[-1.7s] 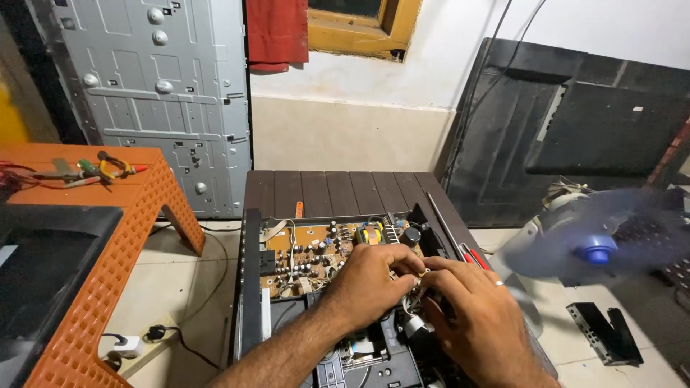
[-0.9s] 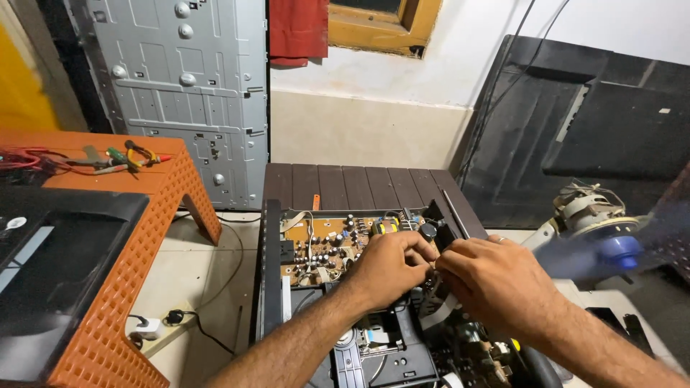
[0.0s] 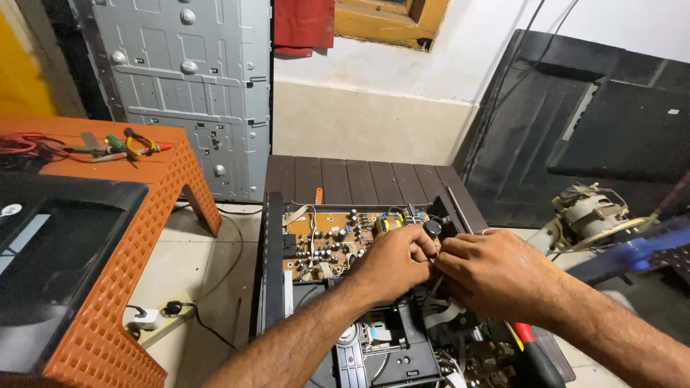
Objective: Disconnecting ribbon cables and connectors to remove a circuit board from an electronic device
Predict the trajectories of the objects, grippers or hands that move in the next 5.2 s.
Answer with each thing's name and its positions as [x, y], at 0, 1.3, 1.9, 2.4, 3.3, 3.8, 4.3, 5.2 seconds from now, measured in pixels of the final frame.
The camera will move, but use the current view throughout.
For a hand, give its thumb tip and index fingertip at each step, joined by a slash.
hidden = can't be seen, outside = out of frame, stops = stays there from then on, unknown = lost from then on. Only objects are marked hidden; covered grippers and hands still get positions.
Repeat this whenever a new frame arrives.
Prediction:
left hand: [424, 270]/[430, 259] [414, 276]/[412, 288] [413, 275]/[410, 282] [409, 281]/[408, 289] [412, 276]/[406, 287] [414, 277]/[407, 288] [424, 277]/[413, 290] [425, 275]/[418, 292]
right hand: [446, 283]/[451, 272] [452, 285]/[444, 274] [453, 292]/[442, 277] [448, 288]/[441, 280] [451, 297]/[447, 285] [451, 290]/[446, 280] [435, 275]/[442, 278] [434, 276]/[433, 278]

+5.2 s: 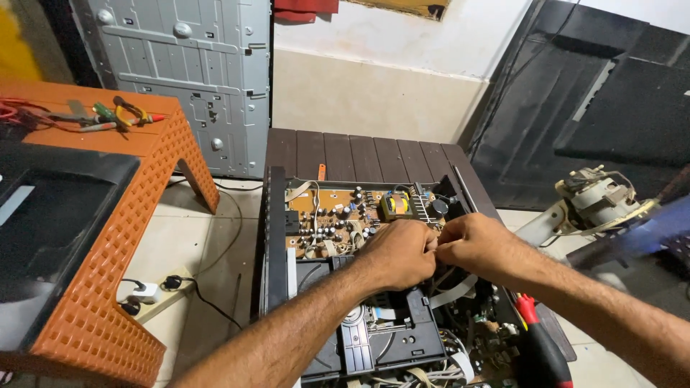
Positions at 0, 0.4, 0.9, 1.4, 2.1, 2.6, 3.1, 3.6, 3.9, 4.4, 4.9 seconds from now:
small circuit board with connectors: [438, 254] [450, 256] [446, 261] hidden hidden hidden hidden [438, 246] [439, 247] [463, 253] [464, 263]
left hand: [430, 255]/[422, 271] [436, 260]/[423, 271] [424, 259]/[417, 269] [431, 262]/[421, 269] [425, 267]/[423, 267] [416, 265]/[418, 266] [417, 262]/[423, 267] [414, 262]/[425, 267] [413, 262]/[418, 265] [430, 255]/[433, 259] [443, 258]/[427, 259]
right hand: [439, 256]/[437, 258] [463, 262]/[448, 253] [465, 275]/[451, 262] [460, 263]/[453, 260] [453, 271]/[451, 256] [452, 269]/[445, 256] [460, 271]/[456, 260] [460, 270]/[451, 257] [461, 272]/[454, 259] [484, 255]/[471, 246] [478, 265]/[475, 254]

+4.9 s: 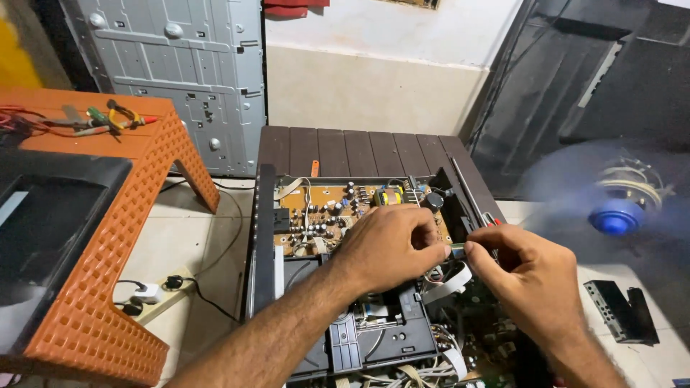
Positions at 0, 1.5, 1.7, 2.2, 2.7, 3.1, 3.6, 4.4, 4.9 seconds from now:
small circuit board with connectors: [459, 253] [466, 275] [469, 275] [467, 277] [468, 276] [463, 276] [460, 279] [464, 271] [469, 271]
left hand: [437, 249]/[421, 251] [432, 259]/[421, 261] [433, 257]/[421, 260] [431, 258]/[421, 260] [437, 255]/[420, 261] [439, 253]/[423, 259] [439, 247]/[429, 259] [444, 247]/[439, 234] [449, 246]/[446, 246]
right hand: [473, 255]/[470, 244] [457, 309]/[464, 257] [458, 306]/[467, 254] [456, 309]/[463, 257] [448, 311]/[446, 234] [457, 303]/[439, 232] [457, 302]/[441, 235] [460, 302]/[450, 233] [461, 298]/[456, 225]

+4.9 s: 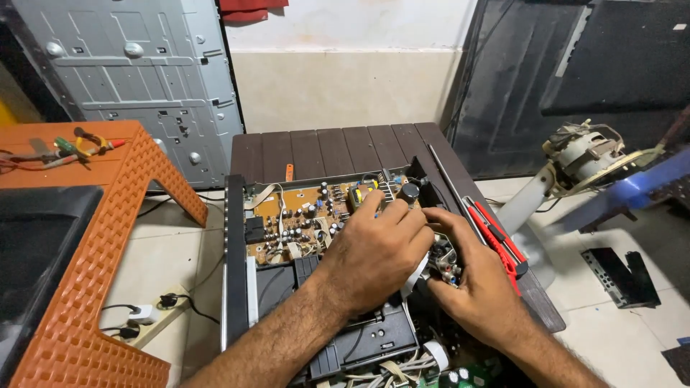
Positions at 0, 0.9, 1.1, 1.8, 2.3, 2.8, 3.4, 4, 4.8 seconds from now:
left hand: [420, 236]/[417, 236] [421, 229]/[412, 235] [423, 228]/[412, 237] [421, 227]/[415, 234] [420, 228]/[414, 233] [413, 234]/[414, 232] [410, 230]/[405, 241] [411, 232]/[404, 238] [383, 264]/[376, 269]
right hand: [440, 285]/[427, 213] [440, 282]/[430, 222] [439, 280]/[430, 221] [438, 279]/[431, 222] [437, 275]/[432, 222] [440, 281]/[431, 224] [440, 287]/[428, 228] [439, 272]/[433, 221] [440, 270]/[428, 220]

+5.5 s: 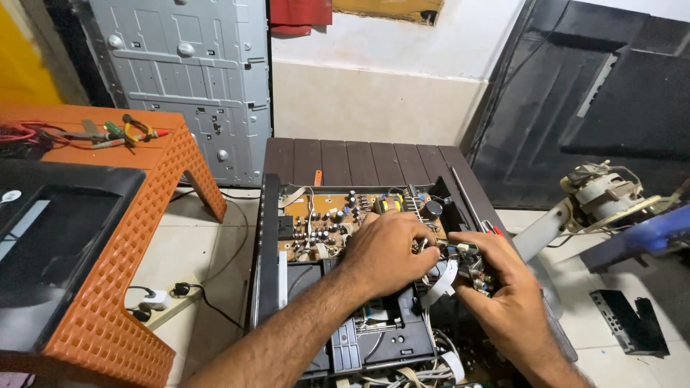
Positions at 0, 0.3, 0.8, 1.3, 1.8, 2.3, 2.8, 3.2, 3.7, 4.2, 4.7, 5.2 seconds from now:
right hand: [464, 292]/[453, 239] [462, 296]/[453, 236] [462, 297]/[449, 246] [464, 295]/[454, 242] [457, 290]/[459, 241] [453, 298]/[450, 243] [455, 298]/[444, 242] [453, 297]/[445, 241] [450, 297]/[444, 242] [456, 300]/[445, 240] [451, 303]/[440, 247] [451, 301]/[440, 251]

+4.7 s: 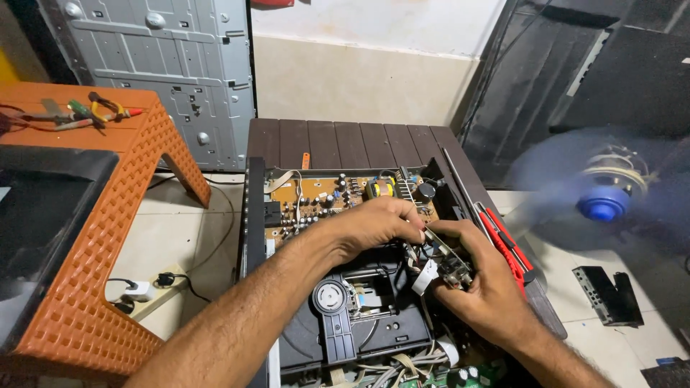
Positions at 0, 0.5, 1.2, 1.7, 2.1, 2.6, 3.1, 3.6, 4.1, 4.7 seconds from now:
small circuit board with connectors: [450, 260] [449, 262] [450, 262] [456, 250] [461, 243] [458, 238] [457, 242] [456, 246] stops
left hand: [417, 241]/[416, 236] [416, 242]/[414, 239] [416, 242]/[416, 240] [422, 236]/[424, 234] [421, 238]/[419, 235] [418, 239]/[417, 238] [418, 238]/[420, 233] [419, 237]/[422, 224] [422, 243]/[422, 222] [423, 240]/[427, 227]
right hand: [440, 287]/[429, 231] [440, 286]/[429, 235] [443, 287]/[431, 236] [447, 279]/[438, 224] [453, 271]/[449, 224] [472, 267]/[451, 216] [451, 260]/[446, 229] [446, 266]/[442, 229] [450, 266]/[440, 229] [445, 267]/[438, 223]

